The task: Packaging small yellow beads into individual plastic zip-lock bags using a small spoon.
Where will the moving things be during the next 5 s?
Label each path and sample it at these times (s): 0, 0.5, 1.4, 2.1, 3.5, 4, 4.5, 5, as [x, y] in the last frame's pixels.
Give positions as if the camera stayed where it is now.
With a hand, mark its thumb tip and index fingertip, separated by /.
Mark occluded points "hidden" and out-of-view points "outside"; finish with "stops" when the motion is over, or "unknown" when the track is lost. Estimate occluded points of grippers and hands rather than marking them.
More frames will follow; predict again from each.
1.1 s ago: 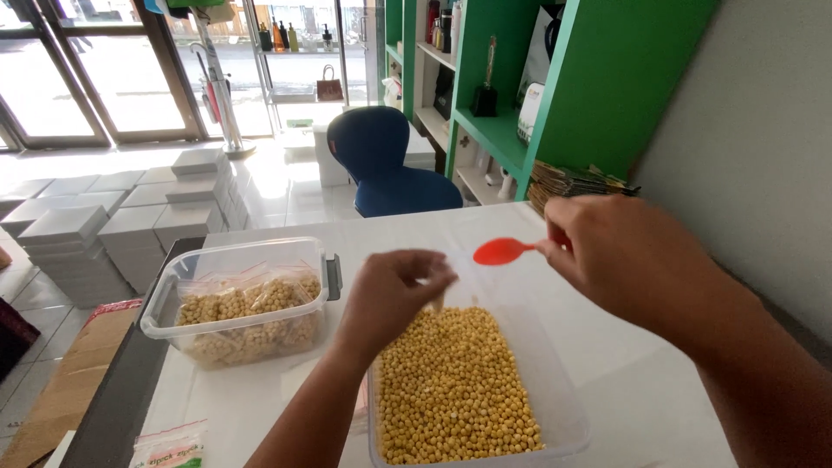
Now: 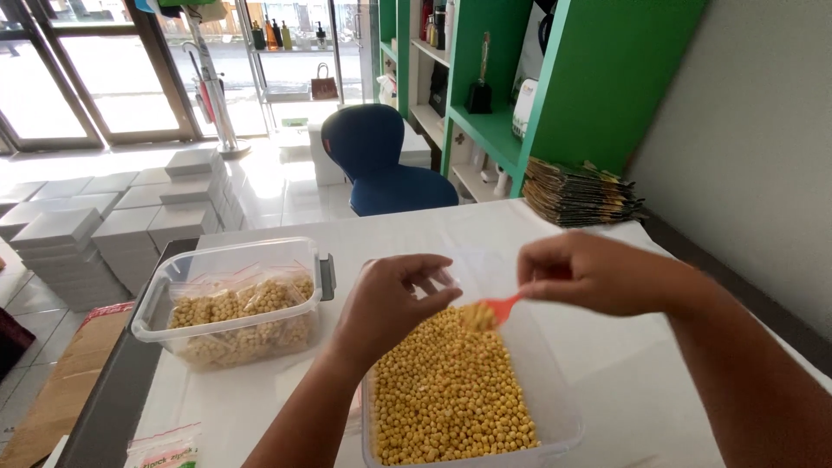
small red plastic spoon: [507, 304] [503, 273] [511, 262] [482, 346] [505, 294] [497, 263] [484, 325] [460, 410]
small clear zip-lock bag with yellow beads: [435, 286] [438, 295] [438, 295] [421, 275] [429, 294] [439, 293] [436, 297] [430, 311]
left hand: [454, 294]/[452, 266] [454, 307]/[460, 273] [464, 306]/[458, 267] [426, 255]/[427, 237] [447, 291]/[457, 264] [457, 302]/[460, 272] [445, 276]/[442, 265] [448, 283]/[427, 281]
right hand: [524, 293]/[528, 303] [521, 267]/[524, 272] [518, 262]/[550, 266] [490, 337]/[498, 338] [518, 289]/[528, 292] [506, 251]/[522, 265] [501, 313]/[507, 317] [430, 302]/[433, 290]

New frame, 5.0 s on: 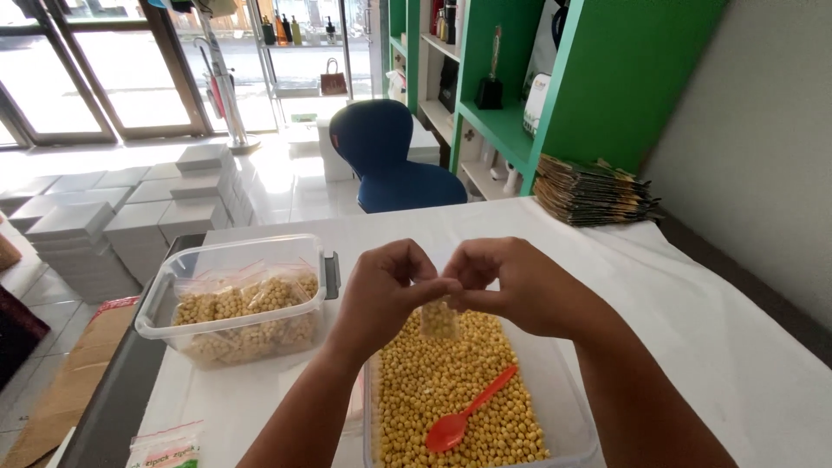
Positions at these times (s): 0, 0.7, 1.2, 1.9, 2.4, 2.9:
small clear zip-lock bag with yellow beads: [438, 313] [452, 275] [452, 287] [427, 276] hidden hidden
left hand: [458, 285]/[436, 282] [435, 254]/[435, 254] [446, 267]/[442, 270] [431, 267]/[425, 242] [228, 311]/[223, 296] [293, 407]/[297, 410]
right hand: [438, 304]/[441, 292] [464, 255]/[462, 258] [455, 267]/[458, 273] [444, 254]/[457, 261] [426, 323]/[433, 307] [420, 344]/[433, 339]

